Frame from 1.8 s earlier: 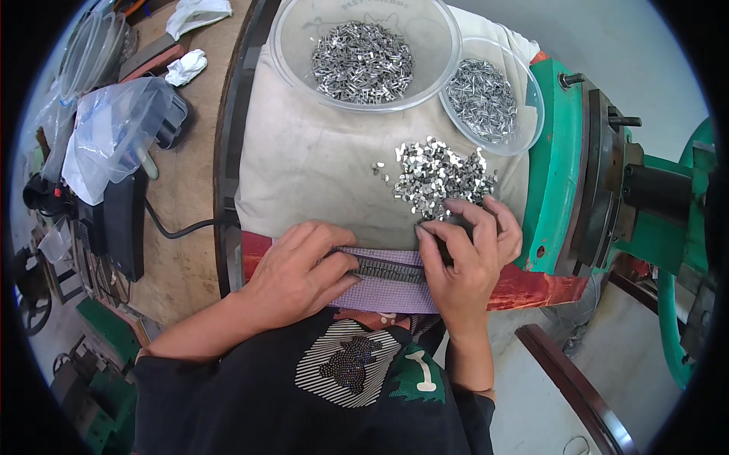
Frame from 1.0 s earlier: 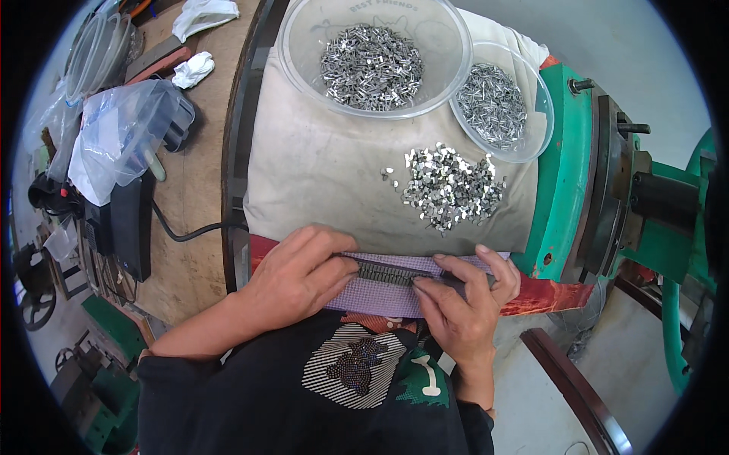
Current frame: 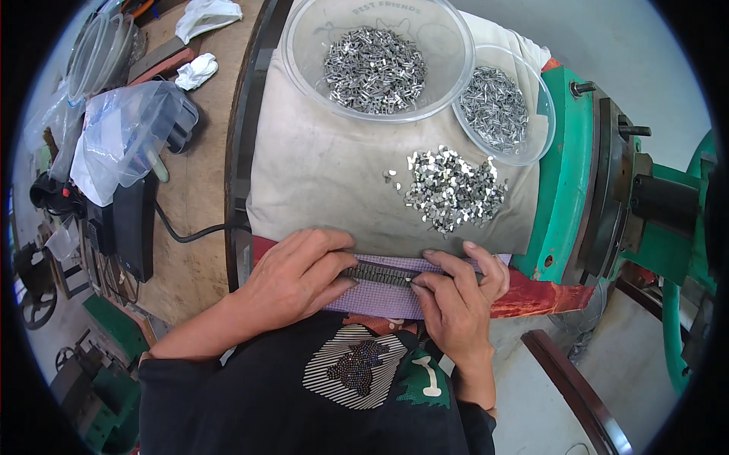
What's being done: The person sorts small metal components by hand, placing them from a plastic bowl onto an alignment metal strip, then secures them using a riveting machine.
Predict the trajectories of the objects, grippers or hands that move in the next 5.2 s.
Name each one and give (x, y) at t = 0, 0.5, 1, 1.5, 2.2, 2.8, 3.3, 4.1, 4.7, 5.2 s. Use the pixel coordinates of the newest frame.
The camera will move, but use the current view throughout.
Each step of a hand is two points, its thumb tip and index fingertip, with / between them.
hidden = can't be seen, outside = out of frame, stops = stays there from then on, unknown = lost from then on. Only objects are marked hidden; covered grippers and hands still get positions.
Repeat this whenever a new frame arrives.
ribbed metal link strip: (382, 274) (388, 272) (388, 243) (391, 247) (386, 244) (395, 248) (396, 250) (388, 251) stops
left hand: (342, 288)/(347, 263) (339, 277)/(349, 257) (345, 252)/(348, 228) (350, 253)/(351, 233) (349, 254)/(351, 234) (346, 258)/(349, 236) (344, 257)/(347, 235) (341, 257)/(343, 235) (344, 254)/(349, 219) (349, 244)/(352, 212)
right hand: (414, 291)/(421, 286) (423, 290)/(435, 276) (430, 267)/(441, 255) (430, 271)/(441, 261) (417, 266)/(422, 259) (438, 274)/(439, 271) (429, 274)/(450, 254) (435, 266)/(446, 254) (487, 117)/(487, 104) (475, 102)/(471, 88)

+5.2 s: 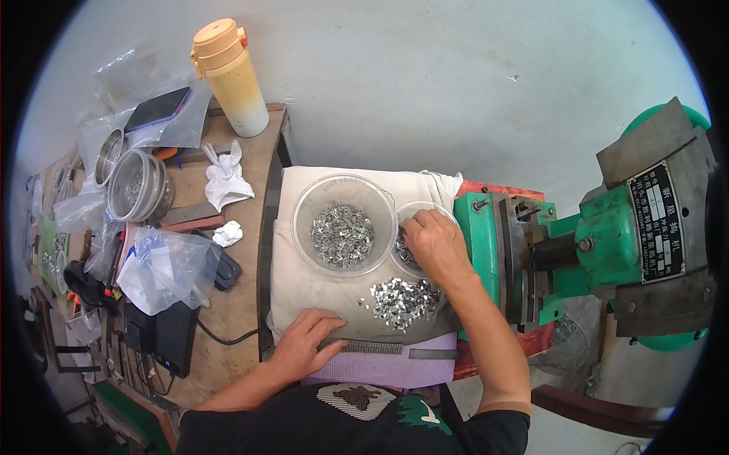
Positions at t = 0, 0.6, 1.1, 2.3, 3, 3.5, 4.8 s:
pinch of small metal pins: hidden (403, 231) (431, 238) (427, 242) (439, 244) (429, 242) (361, 329)
left hand: (342, 346)/(341, 325) (356, 349)/(357, 331) (414, 280)/(418, 260) (418, 249)/(415, 242) (428, 252)/(430, 242) (404, 275)/(409, 259) (337, 362)/(338, 346)
right hand: (411, 236)/(407, 227) (410, 231)/(412, 229) (429, 238)/(428, 237) (429, 243)/(417, 235) (442, 242)/(433, 240) (432, 242)/(429, 243) (367, 334)/(370, 327)

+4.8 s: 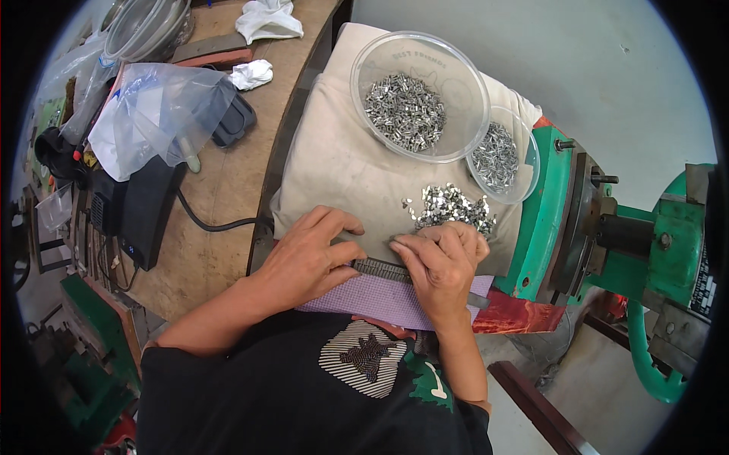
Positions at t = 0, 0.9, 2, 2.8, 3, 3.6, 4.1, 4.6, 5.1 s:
ribbed metal link strip: (386, 271) (374, 266) (369, 266) (371, 266) (368, 264) (377, 266) (376, 266) (382, 268) (386, 269)
pinch of small metal pins: (391, 241) (371, 250) (366, 255) (373, 255) (367, 254) (386, 261) (385, 261) (397, 265) (406, 269)
left hand: (347, 277)/(356, 257) (354, 273)/(345, 256) (355, 274)/(344, 257) (355, 275)/(342, 260) stops
right hand: (396, 250)/(403, 242) (373, 258)/(378, 252) (371, 262)/(378, 254) (375, 263)/(384, 257) (373, 261)/(381, 253) (388, 271)/(397, 262) (389, 269)/(396, 260) (399, 274)/(408, 264) (411, 277)/(417, 266)

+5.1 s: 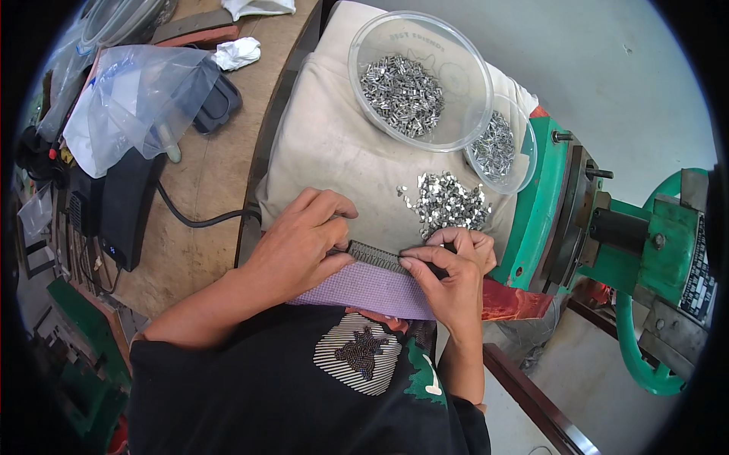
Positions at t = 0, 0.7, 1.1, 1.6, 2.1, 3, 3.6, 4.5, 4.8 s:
pinch of small metal pins: hidden hidden (457, 126) (508, 139) (529, 142) (533, 142) (529, 146) (412, 257) (403, 258)
left hand: (343, 263)/(330, 249) (350, 245)/(351, 221) (380, 220)/(391, 200) (489, 163)/(492, 137) (515, 147)/(512, 135) (526, 144)/(524, 142) (521, 151)/(518, 144) (331, 233)/(339, 211) (336, 235)/(343, 215)
right hand: (404, 266)/(410, 254) (472, 134)/(473, 121) (468, 131)/(469, 128) (510, 140)/(501, 136) (532, 141)/(519, 137) (538, 142)/(527, 138) (534, 145)/(523, 143) (414, 263)/(418, 258) (407, 267)/(412, 259)

